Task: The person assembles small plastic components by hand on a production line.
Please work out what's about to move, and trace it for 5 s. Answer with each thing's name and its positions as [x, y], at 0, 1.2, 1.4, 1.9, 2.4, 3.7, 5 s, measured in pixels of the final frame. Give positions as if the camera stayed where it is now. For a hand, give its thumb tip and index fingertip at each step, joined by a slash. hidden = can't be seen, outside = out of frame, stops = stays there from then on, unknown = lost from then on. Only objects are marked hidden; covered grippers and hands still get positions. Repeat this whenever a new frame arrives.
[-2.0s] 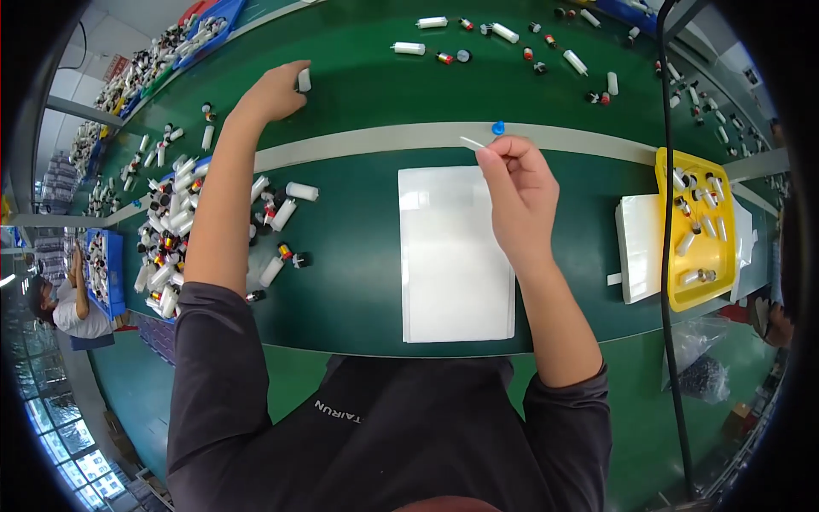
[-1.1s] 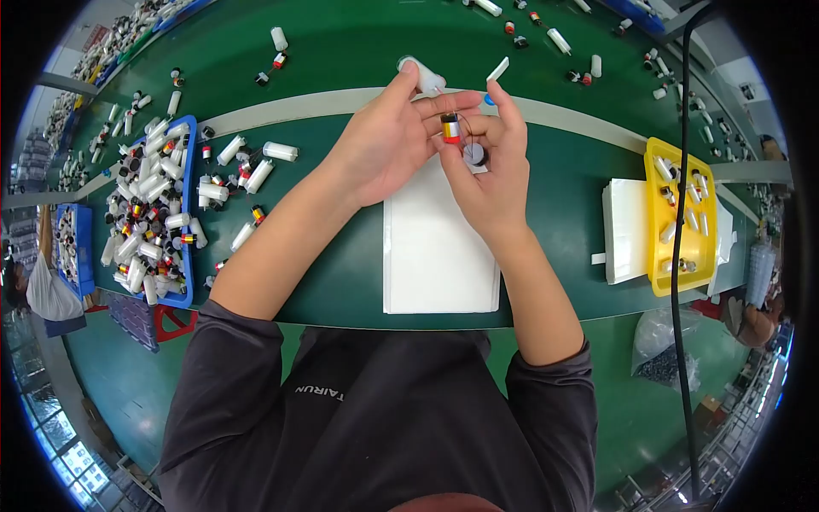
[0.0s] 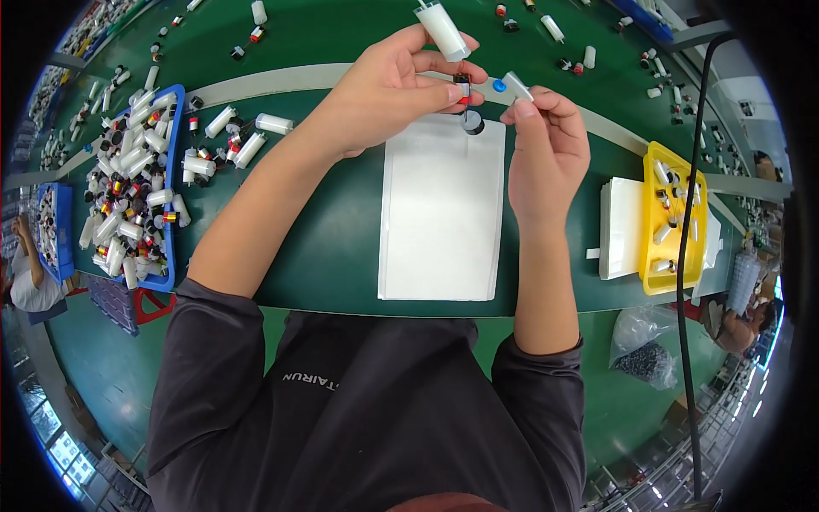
white cylinder assembly with wired red and black parts: [443, 33] [452, 89] [445, 67] [314, 6] stops
white cylinder assembly with wired red and black parts: outside outside outside outside outside [425, 84] [429, 69]
small white adhesive label: [517, 87] [478, 117] [480, 100] hidden hidden hidden hidden
small white adhesive label: hidden hidden hidden hidden hidden [491, 68] [524, 69]
left hand: [459, 89]/[470, 44] [469, 129]/[494, 78] [466, 108]/[489, 51] [294, 12]/outside outside [402, 34]/[408, 27] [473, 93]/[483, 71]
right hand: [515, 107]/[534, 83] [497, 112]/[481, 92] [536, 103]/[529, 83] [490, 164]/[481, 144] [486, 160]/[486, 147] [435, 139]/[487, 86] [483, 113]/[521, 82]

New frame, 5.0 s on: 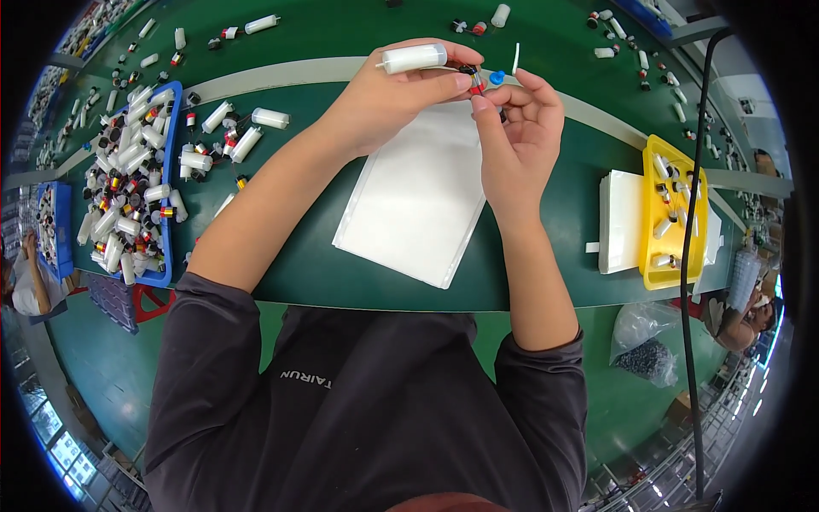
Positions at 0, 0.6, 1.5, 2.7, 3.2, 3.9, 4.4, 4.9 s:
white cylinder assembly with wired red and black parts: [417, 58] [425, 72] [432, 84] [439, 105] [429, 68] [186, 19] stops
white cylinder assembly with wired red and black parts: outside outside outside outside outside outside outside [435, 58]
white label backing sheet: [416, 193] [416, 193] [416, 193] [416, 193] [416, 193] [416, 193] [420, 173] [423, 189]
small white adhesive label: [516, 59] [500, 69] [506, 62] [474, 109] [475, 110] hidden hidden hidden
left hand: [465, 83]/[474, 62] [464, 87]/[479, 71] [465, 91]/[477, 75] [465, 111]/[481, 96] [467, 114]/[483, 83] outside outside [422, 51]/[454, 72]
right hand: [475, 103]/[513, 72] [486, 96]/[511, 76] [487, 97]/[515, 75] [494, 108]/[490, 106] [485, 105]/[490, 92] [490, 148]/[487, 128] [497, 154]/[500, 141] [489, 126]/[509, 106]

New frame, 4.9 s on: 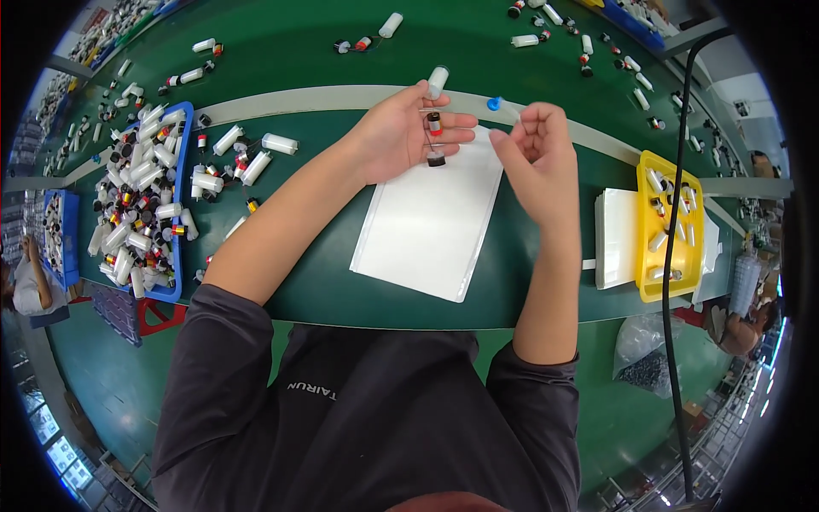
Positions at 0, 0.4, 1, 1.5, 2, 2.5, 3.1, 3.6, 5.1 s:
white cylinder assembly with wired red and black parts: [436, 84] [437, 63] [433, 68] [427, 101] [441, 121] [405, 140] [214, 64] stops
white cylinder assembly with wired red and black parts: [390, 26] [390, 26] [390, 26] [390, 26] [390, 26] [390, 26] [390, 26] [364, 3] [429, 65]
small white adhesive label: [516, 113] [499, 80] [495, 87] [472, 128] [462, 130] [466, 142] hidden hidden hidden
left hand: [424, 79]/[454, 99] [441, 90]/[466, 72] [455, 117]/[467, 78] [456, 125]/[471, 107] [457, 136]/[477, 115] [456, 145]/[477, 108] [221, 36]/[223, 10] [369, 28]/[366, 38] [448, 110]/[459, 77]
right hand: [488, 151]/[507, 131] [461, 136]/[499, 97] [467, 140]/[496, 100] [492, 129]/[487, 125] [474, 130]/[470, 130] [476, 133]/[483, 126] [499, 169]/[494, 150] [499, 180]/[497, 156] [476, 129]/[496, 106]

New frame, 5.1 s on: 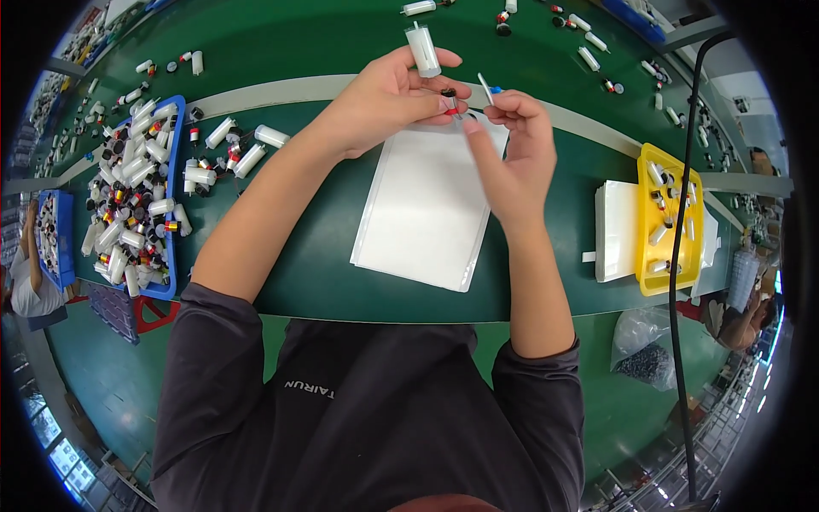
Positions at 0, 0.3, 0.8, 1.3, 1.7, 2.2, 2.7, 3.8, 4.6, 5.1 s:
white cylinder assembly with wired red and black parts: [424, 52] [444, 68] [437, 96] [415, 93] outside outside stops
white cylinder assembly with wired red and black parts: [418, 8] [418, 8] [418, 8] [418, 8] [418, 8] outside [326, 3] [410, 9] [403, 20] [405, 37]
white label backing sheet: [425, 200] [425, 200] [425, 200] [425, 200] [425, 200] [430, 186] [430, 191] [422, 183] stops
small white adhesive label: [485, 88] [455, 121] [459, 123] [462, 125] hidden hidden hidden hidden hidden hidden
small white adhesive label: hidden hidden hidden hidden hidden hidden [416, 152] [464, 29] [459, 45] [453, 71]
left hand: [444, 100]/[455, 66] [449, 114]/[467, 81] [450, 124]/[471, 93] [457, 131]/[481, 89] [309, 22]/outside [373, 7]/outside outside [426, 63]/[439, 42] [432, 64]/[444, 42] [431, 70]/[447, 60]
right hand: [473, 119]/[494, 96] [469, 122]/[472, 118] [473, 122]/[475, 120] [473, 121]/[482, 97] [496, 114]/[493, 113] [403, 154]/[406, 128] [415, 156]/[423, 148] [432, 83]/[458, 47] [446, 82]/[467, 60] [471, 71]/[468, 70]

